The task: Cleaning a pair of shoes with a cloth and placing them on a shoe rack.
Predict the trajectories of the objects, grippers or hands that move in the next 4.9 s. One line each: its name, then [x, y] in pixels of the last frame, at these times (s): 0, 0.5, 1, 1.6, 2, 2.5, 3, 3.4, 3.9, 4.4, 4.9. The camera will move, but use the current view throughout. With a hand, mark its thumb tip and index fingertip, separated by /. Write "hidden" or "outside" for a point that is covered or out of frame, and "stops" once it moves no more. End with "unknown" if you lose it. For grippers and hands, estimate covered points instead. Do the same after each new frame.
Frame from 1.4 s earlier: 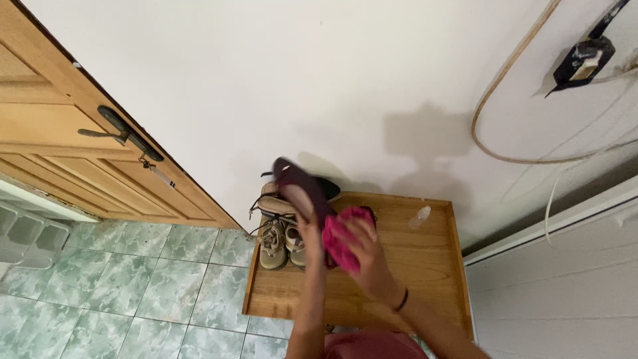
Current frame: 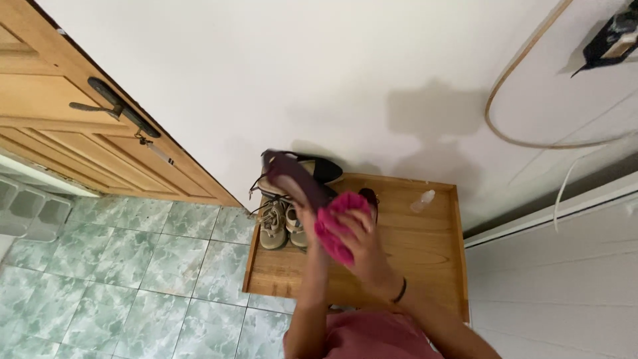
burgundy ballet flat: [307, 194] [312, 200] [309, 201] [355, 202] [341, 194] [360, 204] [360, 198] [358, 201] [356, 193] [357, 197] [353, 200]
pink cloth: [341, 226] [338, 238] [385, 203] [384, 165] [361, 207] [378, 146] [392, 143] [366, 147] [410, 127] [383, 138] [378, 151]
left hand: [300, 204]/[309, 191] [318, 200]/[332, 221] [313, 197]/[326, 195] [363, 207]/[361, 180] [344, 193]/[328, 168] [361, 203]/[348, 167] [356, 199]/[337, 169] [354, 201]/[343, 171] [345, 200]/[333, 174] [347, 199]/[337, 172] [359, 195]/[337, 165]
right hand: [333, 240]/[326, 225] [328, 263]/[326, 249] [376, 217]/[377, 206] [374, 185]/[378, 170] [355, 223]/[350, 208] [363, 162]/[362, 136] [391, 123]/[384, 126] [362, 153]/[358, 128] [407, 104]/[424, 111] [363, 139]/[366, 121] [358, 174]/[368, 125]

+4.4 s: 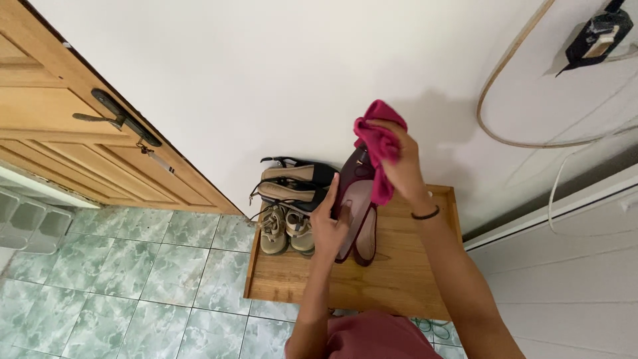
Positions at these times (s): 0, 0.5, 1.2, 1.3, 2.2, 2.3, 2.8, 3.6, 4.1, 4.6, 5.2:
burgundy ballet flat: [355, 201] [351, 204] [352, 203] [353, 201] [344, 205] [335, 200] [334, 194] [371, 208] [365, 208] [357, 210] [351, 204]
pink cloth: [380, 143] [375, 155] [380, 158] [391, 158] [373, 177] [363, 194] [372, 223] [379, 190] [369, 178] [358, 179] [358, 191]
left hand: [345, 204]/[335, 177] [357, 200]/[335, 170] [353, 201]/[332, 170] [354, 202]/[333, 171] [354, 204]/[336, 179] [346, 200]/[321, 177] [316, 204]/[312, 183] [365, 200]/[355, 172] [356, 197]/[345, 173] [345, 195]/[333, 171] [338, 192]/[328, 171]
right hand: [360, 144]/[363, 126] [356, 178]/[365, 130] [364, 180]/[373, 135] [375, 169]/[389, 137] [357, 183]/[357, 165] [351, 209]/[353, 187] [356, 230]/[361, 210] [371, 199]/[371, 179] [362, 193]/[364, 175] [348, 189]/[356, 179] [346, 205]/[347, 180]

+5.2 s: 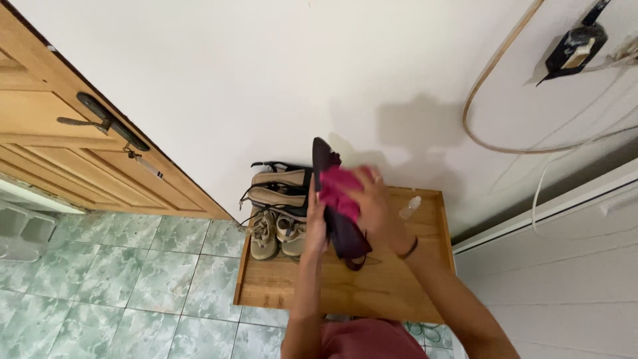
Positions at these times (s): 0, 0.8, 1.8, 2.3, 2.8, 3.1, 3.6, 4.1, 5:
burgundy ballet flat: [336, 204] [300, 200] [290, 203] [292, 203] [320, 206] [318, 203] [313, 201] [314, 212] [302, 224]
pink cloth: [343, 191] [333, 240] [370, 214] [354, 253] [322, 210] [320, 209] [315, 191] [306, 200] [300, 219]
left hand: [323, 193]/[313, 173] [288, 191]/[303, 187] [260, 199]/[293, 179] [287, 213]/[304, 182] [321, 230]/[314, 200] [294, 195]/[309, 189] [289, 183]/[304, 175] [284, 184]/[306, 183] [278, 204]/[304, 205]
right hand: [332, 206]/[332, 181] [328, 259]/[342, 259] [361, 221]/[364, 208] [343, 266]/[339, 255] [326, 238]/[320, 216] [334, 232]/[319, 221] [316, 199]/[314, 194] [317, 213]/[304, 200] [308, 235]/[301, 227]

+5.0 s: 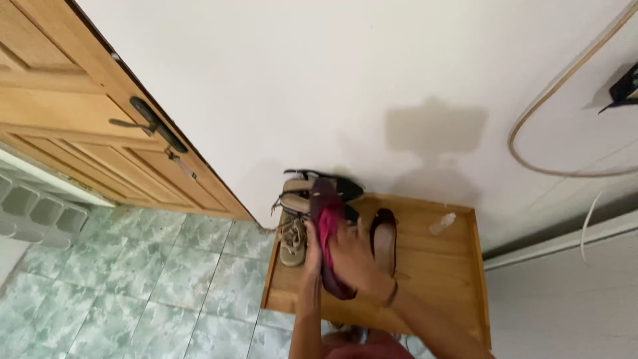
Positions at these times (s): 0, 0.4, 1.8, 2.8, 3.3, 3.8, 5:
burgundy ballet flat: [329, 236] [328, 204] [349, 174] [359, 194] [357, 203] [372, 198] [362, 192]
pink cloth: [328, 231] [331, 218] [381, 202] [370, 193] [389, 254] [373, 206] [365, 215]
left hand: [308, 215]/[331, 217] [306, 174]/[329, 184] [333, 157]/[335, 162] [349, 175]/[345, 164] [338, 189]/[336, 169] [355, 182]/[369, 168] [347, 170]/[346, 170]
right hand: [335, 247]/[328, 239] [339, 239]/[329, 228] [386, 217]/[376, 201] [370, 205]/[370, 197] [382, 248]/[374, 256] [380, 210]/[367, 206] [377, 240]/[367, 224]

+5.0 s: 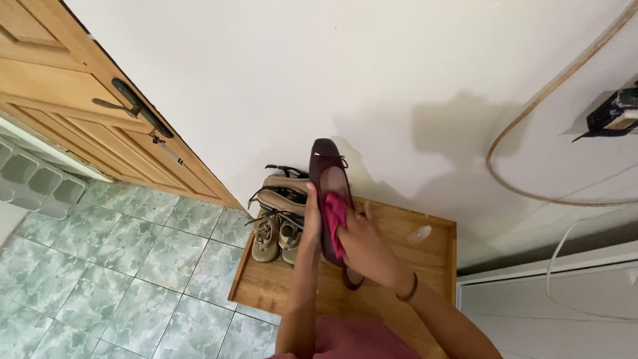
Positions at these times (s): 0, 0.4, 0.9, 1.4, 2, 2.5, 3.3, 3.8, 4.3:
burgundy ballet flat: [332, 197] [350, 207] [336, 202] [347, 211] [334, 208] [335, 211] [326, 202] [323, 199] [320, 197]
pink cloth: [335, 219] [349, 196] [337, 220] [346, 199] [336, 204] [331, 194] [330, 217] [358, 230] [355, 240]
left hand: [315, 176]/[321, 173] [337, 182]/[339, 177] [317, 179]/[326, 182] [327, 186]/[342, 188] [317, 182]/[346, 183] [313, 185]/[333, 188] [306, 181]/[325, 185] [304, 177]/[302, 178] [304, 173]/[293, 173]
right hand: [344, 246]/[335, 229] [345, 197]/[344, 180] [344, 240]/[338, 223] [349, 205]/[344, 199] [332, 226]/[330, 223] [334, 206]/[330, 196] [337, 227]/[330, 225] [362, 229]/[363, 229] [344, 248]/[338, 222]

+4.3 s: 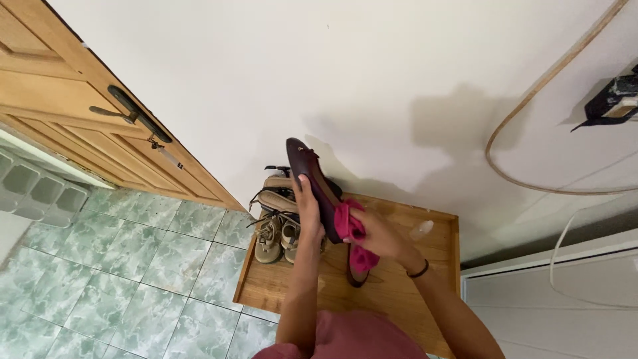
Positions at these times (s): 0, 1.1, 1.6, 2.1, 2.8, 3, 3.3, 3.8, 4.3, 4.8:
burgundy ballet flat: [318, 191] [365, 213] [326, 194] [323, 189] [329, 197] [334, 199] [352, 210] [322, 193] [355, 230] [346, 220]
pink cloth: [355, 233] [377, 182] [376, 242] [352, 233] [356, 240] [353, 238] [371, 192] [344, 235] [371, 176] [366, 218]
left hand: [300, 169]/[291, 169] [356, 186]/[365, 196] [320, 176]/[322, 182] [306, 182]/[323, 174] [319, 184]/[331, 182] [332, 186]/[341, 197] [351, 192]/[362, 211] [308, 183]/[322, 190] [356, 195]/[359, 180] [345, 195]/[349, 185]
right hand: [344, 242]/[338, 216] [367, 180]/[368, 158] [370, 240]/[365, 229] [345, 251]/[339, 221] [356, 244]/[351, 230] [349, 231]/[348, 228] [365, 177]/[370, 178] [333, 232]/[341, 231] [353, 160]/[363, 163] [357, 204]/[363, 206]

